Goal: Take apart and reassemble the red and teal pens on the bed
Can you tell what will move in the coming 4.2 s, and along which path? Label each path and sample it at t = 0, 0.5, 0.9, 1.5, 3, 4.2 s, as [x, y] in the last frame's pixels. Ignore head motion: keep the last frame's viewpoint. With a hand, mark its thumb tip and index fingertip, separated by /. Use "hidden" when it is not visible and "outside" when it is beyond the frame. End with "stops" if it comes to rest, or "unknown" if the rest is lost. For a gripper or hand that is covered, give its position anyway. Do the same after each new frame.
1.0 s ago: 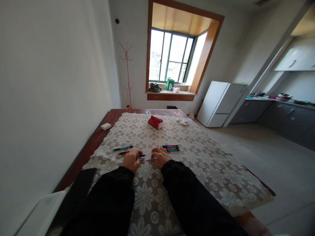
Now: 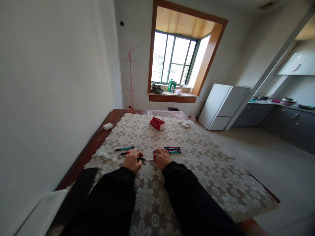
black pen grip section: [141, 159] [141, 158] [142, 159] [142, 153] [141, 150] [142, 153]
left hand: [139, 161]/[142, 157] [141, 160]/[143, 158] [139, 161]/[143, 157] [142, 155]/[144, 154] [141, 152]/[144, 150] [143, 155]/[145, 153]
right hand: [155, 159]/[154, 159] [154, 160]/[152, 160] [154, 159]/[154, 159] [159, 150]/[159, 151] [157, 153]/[154, 150] [153, 158]/[150, 160]

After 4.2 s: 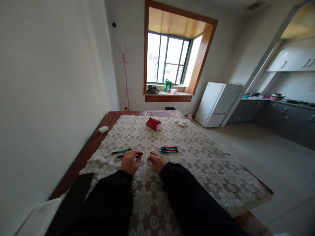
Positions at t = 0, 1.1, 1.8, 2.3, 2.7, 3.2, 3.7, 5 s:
right hand: [151, 159]/[148, 161] [152, 152]/[153, 151] [151, 153]/[152, 153] [151, 153]/[152, 153] [151, 154]/[151, 153] [150, 154]/[151, 153] [149, 155]/[150, 154] [148, 156]/[149, 155]

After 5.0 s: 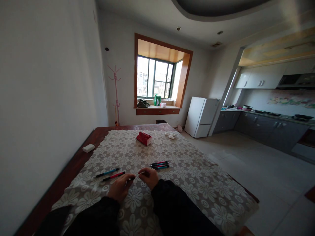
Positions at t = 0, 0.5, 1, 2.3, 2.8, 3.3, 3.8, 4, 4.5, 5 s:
teal pen (barrel): hidden [143, 170] [147, 169] [147, 166] [139, 172] stops
right hand: [138, 176]/[138, 175] [145, 176]/[142, 169] [148, 172]/[145, 170] [152, 163]/[154, 160] [145, 169]/[145, 167] [144, 171]/[143, 169] [143, 173]/[140, 170] [141, 173]/[139, 172] [142, 172]/[142, 167] [142, 171]/[143, 174]

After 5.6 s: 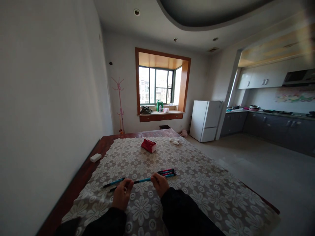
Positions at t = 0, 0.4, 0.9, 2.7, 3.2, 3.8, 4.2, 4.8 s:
teal pen (barrel): [143, 180] [144, 180] [143, 180] [140, 186] [139, 187] [140, 187] [138, 187] [139, 183]
left hand: [133, 181]/[132, 185] [133, 182]/[132, 187] [133, 182]/[132, 186] [128, 181]/[130, 186] [128, 183]/[130, 184] [128, 181]/[124, 194] [126, 182]/[123, 193] [128, 181]/[126, 195]
right hand: [151, 177]/[152, 182] [152, 177]/[153, 182] [151, 177]/[153, 183] [148, 184]/[151, 189] [148, 185]/[152, 191] [149, 184]/[153, 192] [147, 187]/[149, 191] [155, 178]/[148, 179]

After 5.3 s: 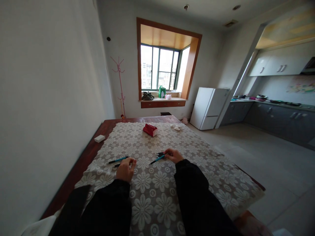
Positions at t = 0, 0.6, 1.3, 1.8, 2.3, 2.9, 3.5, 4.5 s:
teal pen (barrel): [158, 159] [167, 158] stops
red pen with black grip: [120, 165] [127, 163] [132, 160] [135, 159] stops
left hand: [135, 161]/[134, 164] [130, 165]/[131, 160] [135, 161]/[137, 157] [134, 160]/[130, 154] [133, 159]/[128, 155] [134, 160]/[128, 157] stops
right hand: [164, 157]/[164, 155] [175, 158]/[174, 157] [146, 169]/[145, 165] [141, 168]/[141, 169] [142, 168]/[141, 167] stops

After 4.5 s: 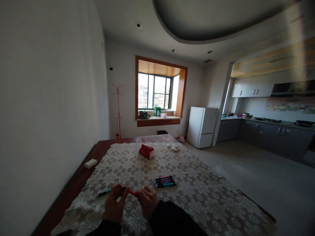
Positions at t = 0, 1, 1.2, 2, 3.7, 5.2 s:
red pen with black grip: [132, 193] [146, 188] [143, 189] [142, 189] [143, 195] [143, 198]
left hand: [130, 189]/[122, 188] [136, 195]/[137, 195] [134, 193]/[134, 192] [130, 192]/[129, 190] [135, 198]/[132, 206] [136, 198]/[134, 210]
right hand: [138, 199]/[136, 197] [143, 189]/[142, 190] [148, 181]/[147, 185] [150, 180]/[150, 190] [148, 183]/[151, 192] [144, 190]/[150, 197]

